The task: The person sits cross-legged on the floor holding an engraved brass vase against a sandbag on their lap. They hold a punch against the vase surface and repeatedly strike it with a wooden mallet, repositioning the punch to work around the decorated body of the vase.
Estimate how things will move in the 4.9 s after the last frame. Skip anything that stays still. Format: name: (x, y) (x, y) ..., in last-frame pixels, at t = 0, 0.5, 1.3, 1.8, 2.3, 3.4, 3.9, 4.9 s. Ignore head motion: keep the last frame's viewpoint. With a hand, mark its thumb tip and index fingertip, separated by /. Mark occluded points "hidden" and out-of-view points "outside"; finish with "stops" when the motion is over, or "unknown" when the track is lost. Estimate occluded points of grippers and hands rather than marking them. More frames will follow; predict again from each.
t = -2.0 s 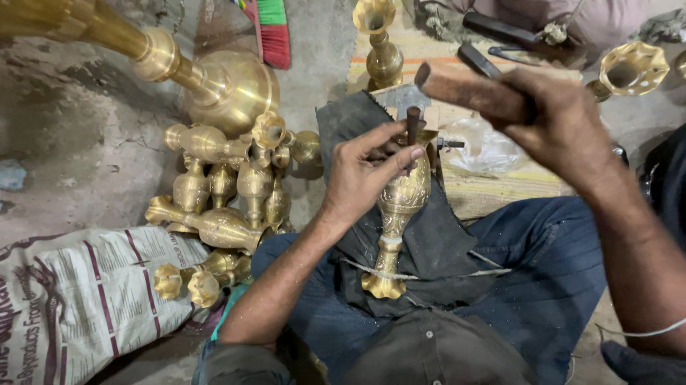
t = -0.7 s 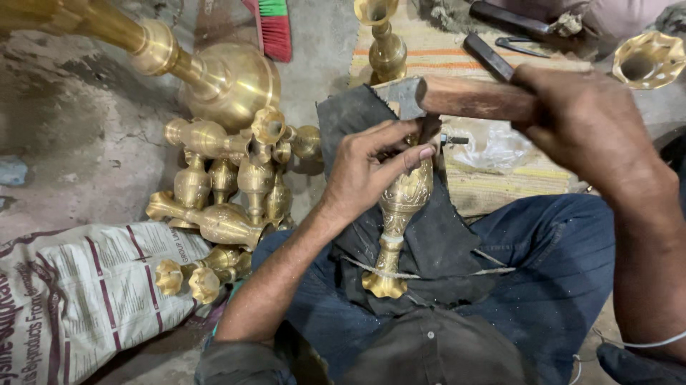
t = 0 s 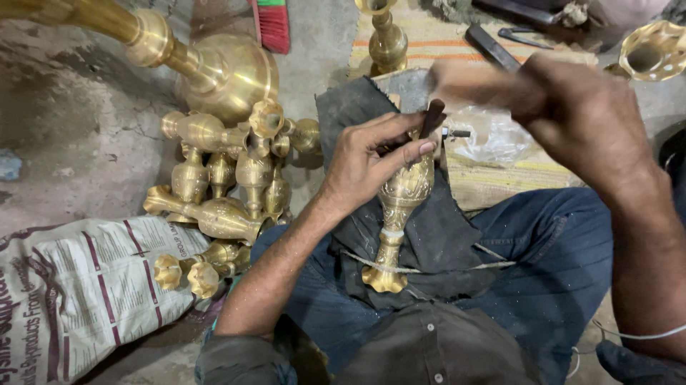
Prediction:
wooden mallet: (493, 86) (498, 88) (490, 100) (516, 79) (516, 92) (484, 98) (511, 74) (485, 93)
dark metal punch: (430, 121) (419, 109) (431, 123) (434, 119) (434, 120) (431, 118) stops
right hand: (519, 111)/(529, 78) (508, 118)/(528, 95) (505, 128)/(518, 99) (507, 114)/(530, 96) (498, 127)/(511, 120) (508, 130)/(511, 82) (507, 108)/(525, 89) (506, 129)/(503, 75)

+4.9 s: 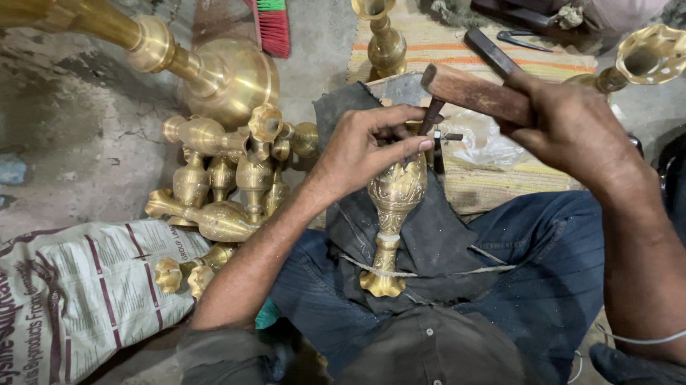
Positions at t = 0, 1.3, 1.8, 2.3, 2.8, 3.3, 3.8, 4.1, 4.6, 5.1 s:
wooden mallet: (485, 96) (483, 96) (487, 95) (494, 95) (520, 78) (485, 75) (491, 87) (519, 53) (553, 48) (576, 45)
left hand: (425, 143)/(427, 114) (425, 143)/(429, 114) (426, 142)/(428, 113) (430, 145)/(434, 116) (418, 134)/(420, 102) (423, 141)/(425, 111) (424, 144)/(422, 114) (423, 142)/(423, 111) stops
right hand: (506, 132)/(502, 78) (507, 138)/(505, 100) (504, 139)/(499, 84) (509, 126)/(507, 78) (501, 117)/(521, 89) (482, 111)/(507, 87) (507, 113)/(516, 86) (510, 101)/(531, 84) (512, 91)/(529, 88) (531, 76)/(547, 75)

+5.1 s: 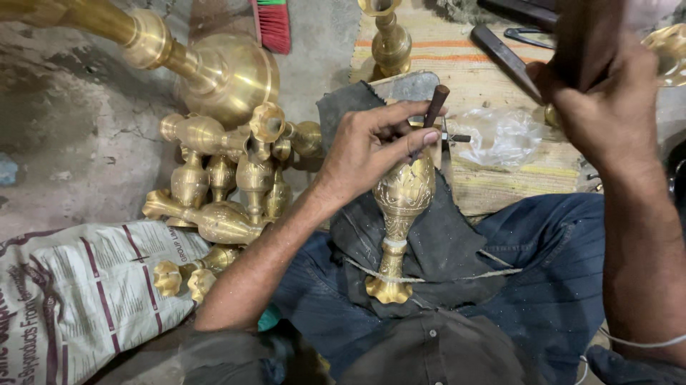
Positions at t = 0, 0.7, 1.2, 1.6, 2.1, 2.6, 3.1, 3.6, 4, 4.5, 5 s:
wooden mallet: (587, 43) (562, 54) (569, 54) (570, 59) (498, 90) (518, 78) (487, 107) (446, 123) (443, 127) (438, 134) (438, 133)
dark metal punch: (434, 108) (435, 108) (436, 110) (438, 110) (437, 111) (441, 106) (318, 165) (336, 191) (367, 157) (364, 153) (410, 149)
left hand: (429, 140)/(431, 109) (429, 139)/(428, 109) (429, 141)/(431, 112) (430, 138)/(432, 109) (429, 138)/(433, 109) (433, 133)/(435, 103) (335, 160)/(331, 140) (347, 200)/(342, 181) (382, 171)/(377, 145) (380, 164)/(373, 136) (418, 168)/(410, 133)
right hand: (540, 75)/(556, 74) (521, 97)/(530, 91) (524, 101)/(542, 91) (517, 110)/(535, 98) (528, 128)/(539, 97) (534, 111)/(549, 94) (470, 155)/(501, 96) (430, 190)/(457, 92) (420, 191)/(446, 91) (418, 196)/(444, 98) (420, 197)/(443, 98)

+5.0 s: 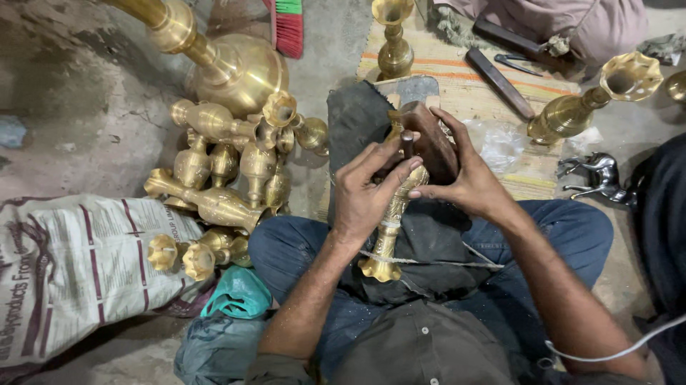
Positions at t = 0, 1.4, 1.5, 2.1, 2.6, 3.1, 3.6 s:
wooden mallet: (432, 140) (487, 80) (480, 114) (480, 119) (483, 107) (494, 44) (467, 91)
right hand: (413, 198)/(438, 110) (500, 115)/(518, 89) (516, 119)/(516, 91) (518, 122)/(523, 100) (512, 117)/(530, 95) (484, 78)/(498, 41) (501, 105)/(507, 74)

